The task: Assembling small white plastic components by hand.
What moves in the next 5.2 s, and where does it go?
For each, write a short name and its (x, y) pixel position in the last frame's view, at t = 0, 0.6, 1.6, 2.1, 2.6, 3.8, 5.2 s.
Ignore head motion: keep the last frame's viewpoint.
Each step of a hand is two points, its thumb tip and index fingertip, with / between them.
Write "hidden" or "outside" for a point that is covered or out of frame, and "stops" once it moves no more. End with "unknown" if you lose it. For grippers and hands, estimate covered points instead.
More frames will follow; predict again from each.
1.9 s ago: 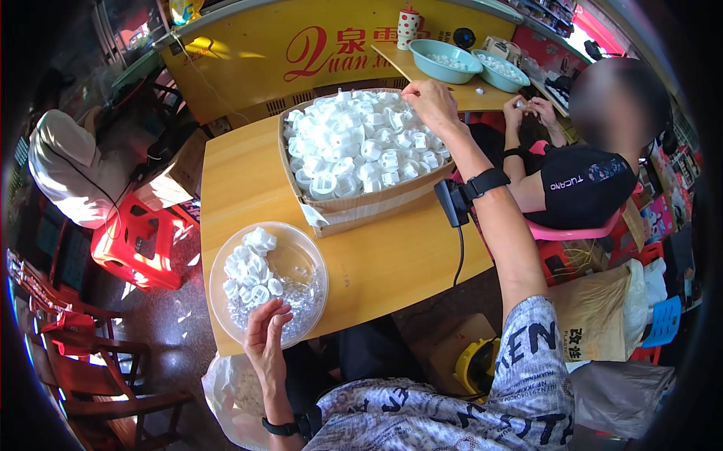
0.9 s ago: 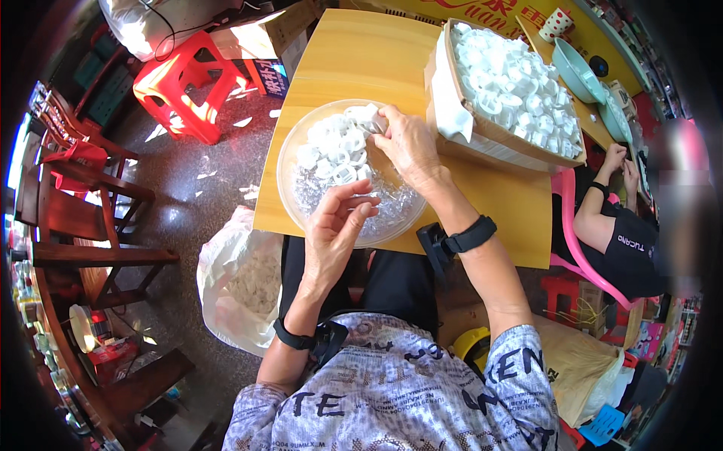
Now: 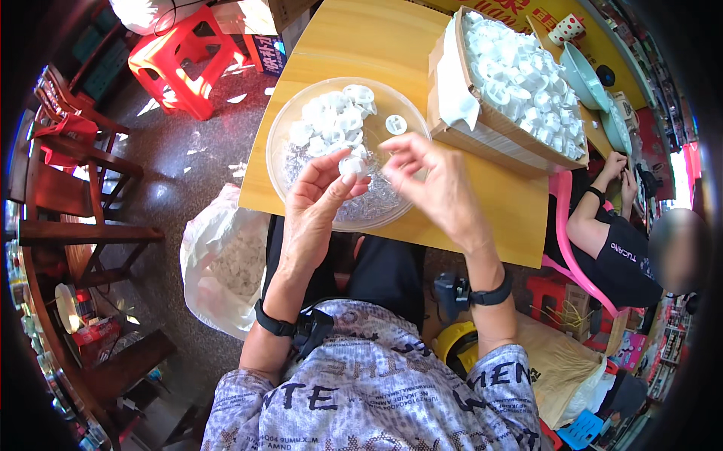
white plastic cap: (351, 168) (350, 164) (363, 172) (371, 181) (372, 173) (376, 182) (392, 193)
left hand: (351, 175)/(348, 153) (346, 180)/(344, 145) (369, 190)/(358, 159) (365, 185)/(367, 175) (372, 187)/(362, 156) (379, 200)/(363, 170) (380, 213)/(375, 185)
right hand: (391, 173)/(390, 152) (399, 143)/(400, 143) (393, 170)/(389, 161) (390, 184)/(387, 174) (394, 186)/(396, 177) (402, 188)/(400, 179) (404, 195)/(400, 187)

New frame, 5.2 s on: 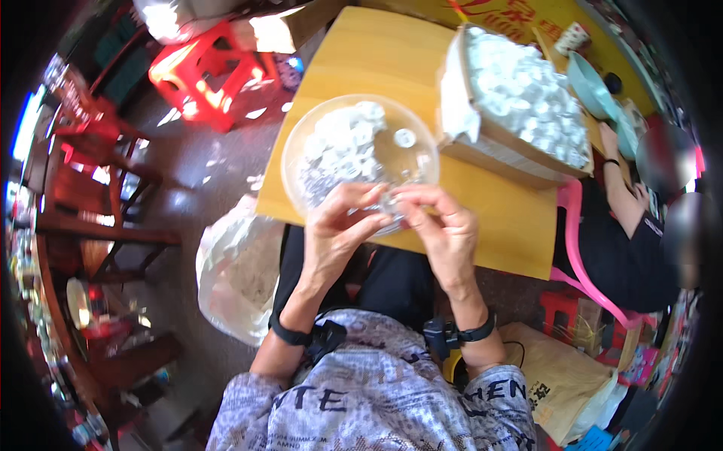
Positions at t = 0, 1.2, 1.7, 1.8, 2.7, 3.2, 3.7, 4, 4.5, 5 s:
white plastic cap: (390, 204) (559, 88) hidden hidden hidden hidden hidden hidden hidden hidden
white plastic cap: (404, 138) (404, 138) (404, 138) (404, 138) (370, 171) (363, 169) (355, 177) (355, 178) (373, 199) (372, 195)
left hand: (379, 223)/(374, 197) (344, 203)/(348, 187) (362, 198)/(365, 178) (361, 204)/(364, 182) (364, 183)/(362, 173) (355, 182)/(353, 159) (348, 186)/(351, 165) (353, 187)/(354, 168) (374, 203)/(373, 192) (365, 195)/(366, 187)
right hand: (400, 206)/(397, 199) (565, 88)/(558, 81) (425, 164)/(422, 152) (402, 157)/(400, 146) (392, 186)/(388, 163) (388, 181)/(391, 177) (392, 180)/(383, 178) (390, 180)/(386, 166) (390, 186)/(388, 174) (386, 197)/(387, 191)

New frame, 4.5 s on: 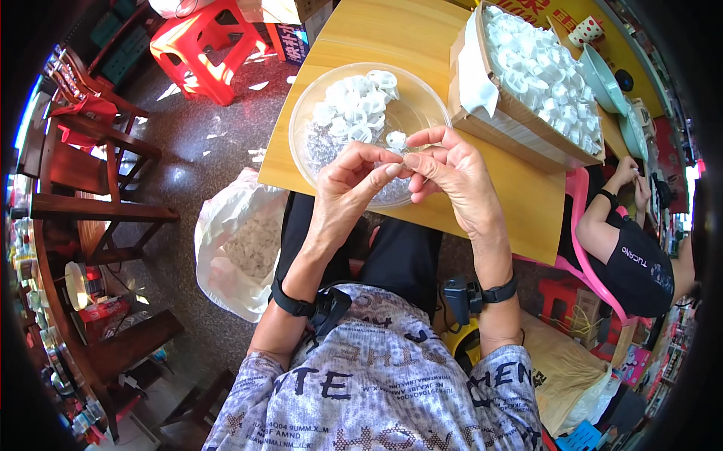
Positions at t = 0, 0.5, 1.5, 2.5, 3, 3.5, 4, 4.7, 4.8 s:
white plastic cap: (393, 167) (392, 163) (391, 157) (395, 170) (395, 177) (510, 91) (573, 80) hidden hidden
left hand: (394, 171)/(393, 160) (386, 162)/(386, 155) (396, 172)/(386, 145) (397, 187)/(388, 155) (389, 198)/(381, 177) (374, 167)/(361, 129) (355, 164)/(352, 137) (362, 158)/(358, 133) (361, 157)/(357, 132)
right hand: (412, 155)/(410, 144) (408, 166)/(408, 160) (413, 166)/(415, 161) (417, 173)/(416, 165) (410, 185)/(409, 178) (526, 103)/(523, 101) (578, 79)/(575, 78) (380, 157)/(383, 154) (378, 156)/(381, 154)

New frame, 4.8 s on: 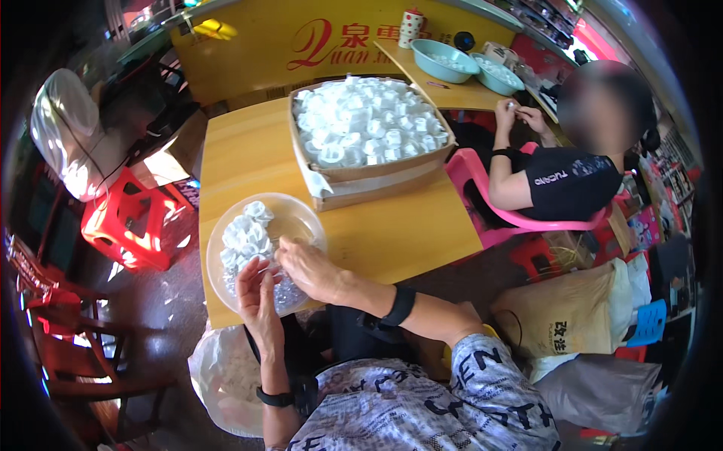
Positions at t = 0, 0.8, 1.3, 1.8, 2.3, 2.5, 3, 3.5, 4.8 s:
white plastic cap: (287, 250) (287, 250) (287, 250) (287, 250) (287, 250) (285, 254) (287, 248) (288, 263) (279, 271)
small metal pin: hidden hidden (290, 259) (289, 267) (310, 265) (316, 255) (313, 260) (293, 258) (284, 266)
left hand: (267, 276)/(256, 259) (272, 266)/(268, 254) (286, 268)/(287, 258) (285, 273)/(289, 273) (306, 273)/(304, 273) (290, 259)/(282, 246) (291, 261)/(281, 241) (293, 273)/(279, 251) (289, 281)/(270, 261)
right hand: (285, 265)/(287, 262) (291, 260)/(294, 256) (291, 251)/(292, 248) (295, 262)/(291, 259) (318, 263)/(315, 262) (326, 253)/(323, 252) (322, 259)/(320, 257) (301, 260)/(300, 253) (293, 265)/(292, 260)

